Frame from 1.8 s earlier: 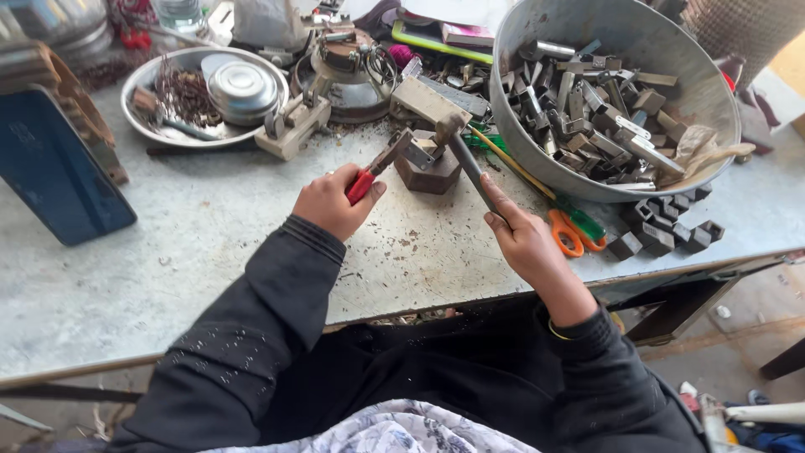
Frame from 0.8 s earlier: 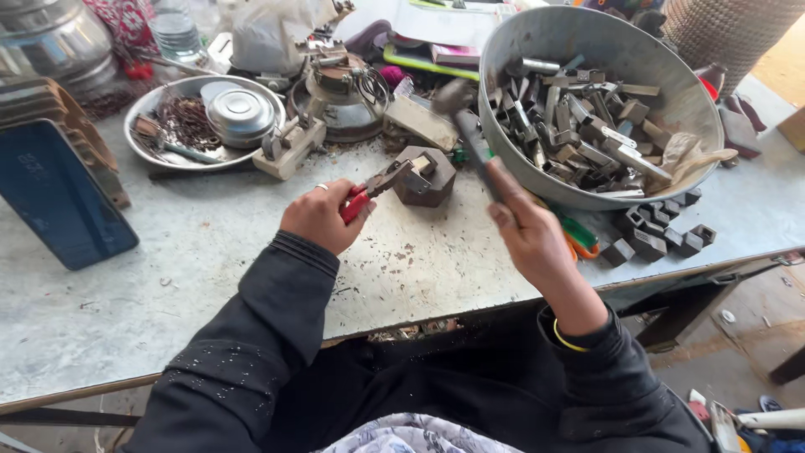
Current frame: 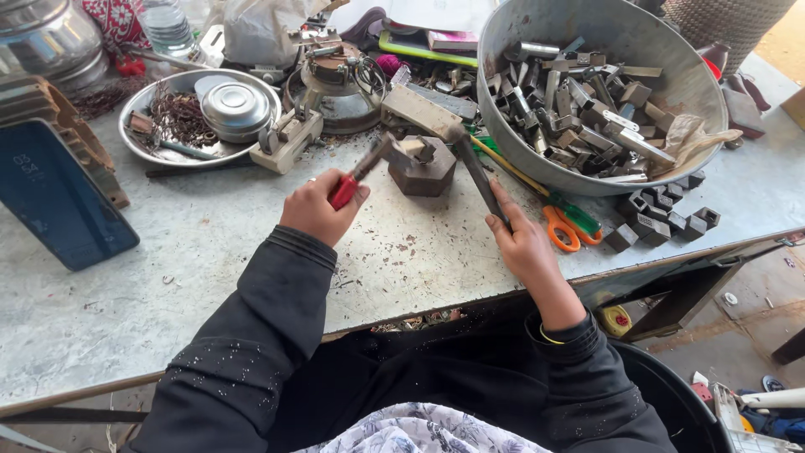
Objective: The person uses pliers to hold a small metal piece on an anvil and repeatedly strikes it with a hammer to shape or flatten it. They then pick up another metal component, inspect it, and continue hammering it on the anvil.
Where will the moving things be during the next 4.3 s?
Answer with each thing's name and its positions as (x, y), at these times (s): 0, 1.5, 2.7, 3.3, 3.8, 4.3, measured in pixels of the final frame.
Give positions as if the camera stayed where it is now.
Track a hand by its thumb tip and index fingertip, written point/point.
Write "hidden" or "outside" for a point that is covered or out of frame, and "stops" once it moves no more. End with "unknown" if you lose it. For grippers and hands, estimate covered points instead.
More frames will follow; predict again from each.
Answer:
red-handled pliers: (356, 176) (346, 175) (342, 175) (335, 169) stops
hammer with dark handle: (477, 174) (540, 197) stops
flat metal strip with bracket: (401, 150) (402, 149) (402, 143) (388, 132) stops
dark hollow square metal block: (424, 151) (449, 160) (464, 174) (633, 203) (707, 207) hidden
bunch of dark square metal blocks: (663, 214) (663, 214) (663, 214) (663, 214) (663, 214) (688, 215)
left hand: (368, 189)/(344, 190) (359, 183)/(354, 204) (351, 180)/(358, 196) (347, 171)/(352, 191) (344, 174)/(351, 191) (347, 167)/(351, 190)
right hand: (488, 218)/(496, 181) (438, 171)/(440, 141) (438, 186)/(436, 156) (612, 189)/(642, 189) (690, 198)/(714, 193) (615, 234)/(683, 206)

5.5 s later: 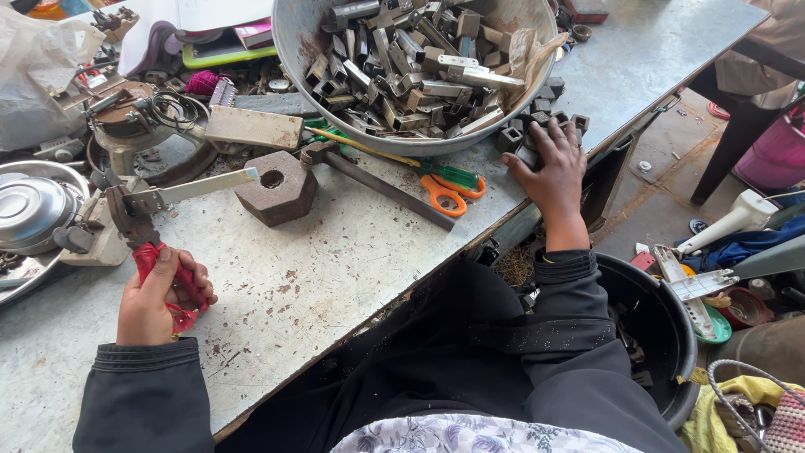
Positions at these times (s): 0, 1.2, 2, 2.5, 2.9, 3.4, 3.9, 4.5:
bunch of dark square metal blocks: (543, 126) (570, 115) (572, 109) stops
right hand: (501, 159)/(534, 125) (532, 135)/(616, 106) (542, 127)/(611, 108) (550, 133)/(575, 142) (556, 136)/(565, 138) (561, 139)/(573, 134) (559, 137)/(563, 137) (554, 135)/(552, 128)

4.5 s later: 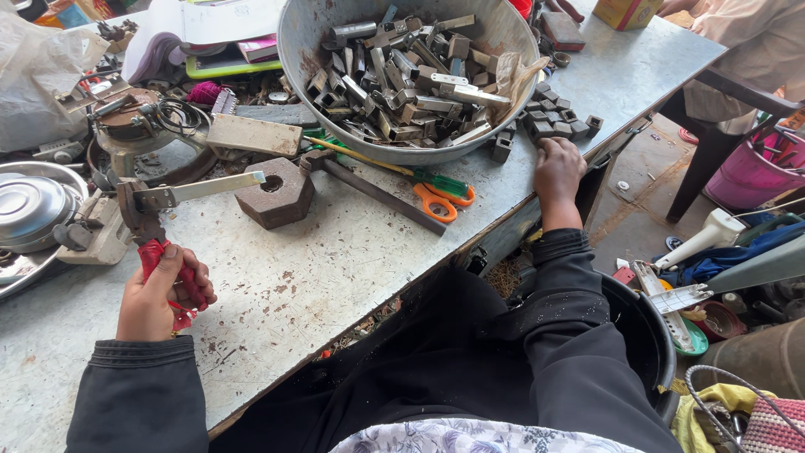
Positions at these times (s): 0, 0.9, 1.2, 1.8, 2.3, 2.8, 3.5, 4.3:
dark hollow square metal block: (502, 148) (502, 148) (502, 154) (535, 148) stops
right hand: (542, 150)/(541, 143) (524, 145)/(516, 129) (499, 156)/(496, 139) (527, 152)/(536, 135) (480, 165)/(468, 158) (477, 157)/(482, 148) (486, 155)/(496, 151) (469, 150)/(480, 134)

